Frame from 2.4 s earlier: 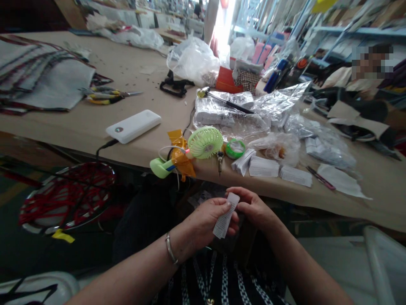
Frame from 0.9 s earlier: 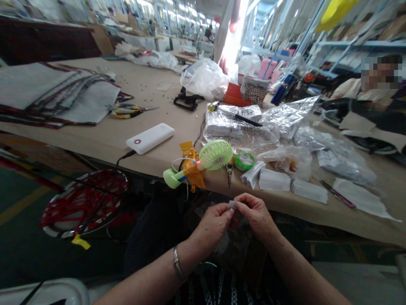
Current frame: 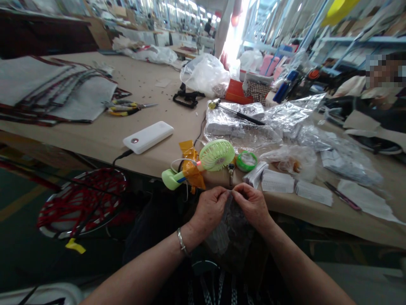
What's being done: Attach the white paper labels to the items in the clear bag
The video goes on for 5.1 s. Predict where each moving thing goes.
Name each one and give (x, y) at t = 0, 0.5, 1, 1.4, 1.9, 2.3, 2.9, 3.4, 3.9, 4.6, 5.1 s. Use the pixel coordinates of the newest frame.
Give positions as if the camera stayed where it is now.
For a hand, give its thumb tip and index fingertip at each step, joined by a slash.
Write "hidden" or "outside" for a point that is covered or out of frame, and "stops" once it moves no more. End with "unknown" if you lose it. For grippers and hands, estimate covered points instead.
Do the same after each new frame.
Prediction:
white paper labels: hidden hidden hidden hidden hidden (258, 192) (247, 218) (250, 221) (246, 223) stops
left hand: (228, 193)/(232, 199) (229, 192)/(232, 198) (224, 208)/(229, 205) (221, 216)/(226, 216) (231, 222)/(235, 224) (252, 211)/(254, 217) (253, 209)/(254, 208) (258, 215)/(261, 216) (255, 212)/(257, 214) (252, 216)/(253, 218) (255, 218)/(258, 219)
right hand: (234, 193)/(233, 196) (234, 190)/(233, 194) (254, 184)/(251, 186) (248, 167)/(249, 155) (256, 196)/(254, 185) (263, 204)/(258, 203) (273, 196)/(269, 190) (256, 232)/(250, 233) (281, 214)/(279, 204) (314, 208)/(307, 205) (253, 233)/(246, 234)

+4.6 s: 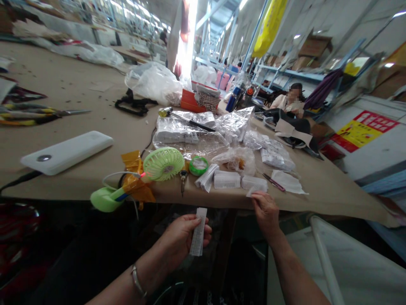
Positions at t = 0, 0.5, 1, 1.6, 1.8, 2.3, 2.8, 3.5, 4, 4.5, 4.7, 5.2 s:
white paper labels: (199, 231) (195, 231) (193, 229) (198, 242) (198, 247) (198, 252) (191, 245) (188, 243) (186, 243) (182, 221) (181, 213) (181, 207)
left hand: (204, 219)/(206, 221) (203, 221)/(206, 221) (201, 218)/(202, 221) (204, 223)/(210, 228) (207, 230)/(211, 234) (205, 235)/(210, 238) (198, 230)/(202, 236) (197, 228)/(200, 234) (194, 226)/(200, 230) (190, 219)/(191, 228) (183, 214)/(187, 217) (178, 204)/(184, 208)
right hand: (254, 198)/(251, 196) (202, 237)/(196, 239) (199, 238)/(193, 242) (205, 227)/(198, 214) (206, 232)/(198, 227) (204, 235)/(199, 231) (199, 228)/(195, 212) (198, 227)/(192, 214) (196, 223)/(194, 209) (186, 213)/(187, 217) (185, 207)/(186, 210) (186, 201)/(185, 204)

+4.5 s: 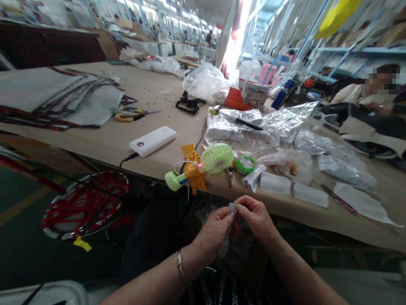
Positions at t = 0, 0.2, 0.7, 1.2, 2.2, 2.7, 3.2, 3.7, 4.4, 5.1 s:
white paper labels: (230, 212) (230, 204) (229, 199) (230, 196) hidden hidden hidden hidden hidden hidden
white paper labels: hidden hidden hidden hidden (255, 186) (246, 212) (245, 217) (251, 218) (249, 222) (251, 222)
left hand: (238, 212)/(239, 221) (232, 206)/(235, 210) (228, 195)/(231, 200) (227, 193)/(231, 197) (234, 212)/(237, 217) (252, 204)/(254, 206) (251, 208)/(253, 210) (260, 211)/(263, 215) (256, 213)/(259, 216) (259, 215)/(263, 218)
right hand: (235, 206)/(235, 210) (233, 199)/(234, 203) (234, 194)/(232, 196) (234, 193)/(233, 195) (257, 194)/(254, 192) (262, 215)/(258, 203) (276, 200)/(270, 197) (256, 226)/(249, 226) (298, 206)/(300, 195) (260, 228)/(253, 227)

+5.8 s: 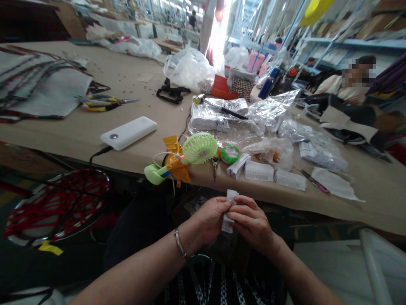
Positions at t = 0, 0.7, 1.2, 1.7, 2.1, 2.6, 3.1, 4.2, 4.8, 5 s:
white paper labels: (229, 211) (234, 222) (227, 215) (219, 213) (215, 194) (214, 189) (214, 186) hidden hidden hidden
white paper labels: hidden hidden hidden hidden hidden hidden hidden (238, 176) (227, 204) (225, 209)
left hand: (237, 203)/(239, 204) (243, 213)/(245, 219) (237, 206)/(237, 212) (228, 202)/(231, 206) (219, 197)/(221, 202) (211, 186)/(216, 191) (212, 184)/(215, 190) (217, 200)/(220, 205) (233, 194)/(236, 196) (232, 197)/(234, 198)
right hand: (235, 224)/(229, 219) (243, 217)/(233, 209) (238, 204)/(233, 192) (228, 195)/(229, 198) (220, 191)/(221, 194) (218, 186)/(217, 188) (217, 184)/(217, 187) (240, 183)/(237, 181) (247, 193)/(247, 179) (253, 186)/(250, 178)

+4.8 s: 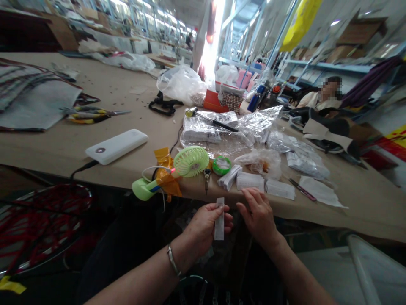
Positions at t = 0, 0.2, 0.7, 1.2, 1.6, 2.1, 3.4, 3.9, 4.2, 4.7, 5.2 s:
white paper labels: (219, 219) (218, 224) (223, 224) (222, 226) (222, 229) (220, 229) (212, 225) (218, 238) (216, 237) (213, 235) (210, 232)
left hand: (226, 208)/(228, 209) (225, 210)/(227, 211) (230, 215)/(234, 216) (230, 217)/(231, 217) (229, 217)/(231, 218) (225, 216)/(229, 220) (223, 214)/(222, 218) (228, 224)/(231, 233) (229, 224)/(229, 233) (226, 223)/(225, 229) (220, 218)/(221, 227)
right hand: (239, 205)/(238, 191) (245, 198)/(242, 190) (229, 233)/(222, 236) (227, 238)/(221, 244) (234, 236)/(229, 226) (271, 205)/(271, 195) (219, 241)/(213, 236) (226, 228)/(217, 219) (223, 228)/(214, 220) (222, 222)/(216, 209) (219, 213)/(219, 216)

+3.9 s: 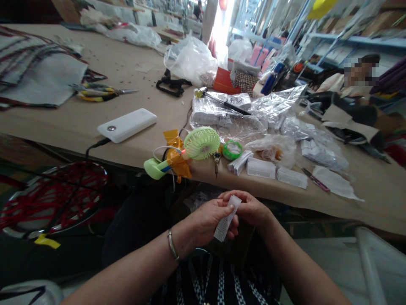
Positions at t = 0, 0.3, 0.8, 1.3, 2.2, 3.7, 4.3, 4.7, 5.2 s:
white paper labels: (227, 218) (225, 217) (222, 215) (219, 212) (216, 185) hidden hidden hidden hidden
white paper labels: hidden hidden hidden hidden hidden (239, 172) (227, 201) (227, 205) (232, 203)
left hand: (238, 206)/(239, 215) (238, 205)/(238, 214) (235, 205)/(234, 210) (229, 200)/(230, 208) (213, 182)/(217, 187) (216, 201)/(219, 202) (234, 190)/(236, 192) (234, 193)/(236, 196) (241, 195)/(242, 197)
right hand: (235, 210)/(226, 201) (232, 209)/(223, 201) (230, 203)/(225, 191) (228, 195)/(228, 198) (219, 182)/(218, 185) (241, 181)/(238, 177) (248, 195)/(246, 181) (257, 184)/(254, 181) (238, 213)/(231, 215)

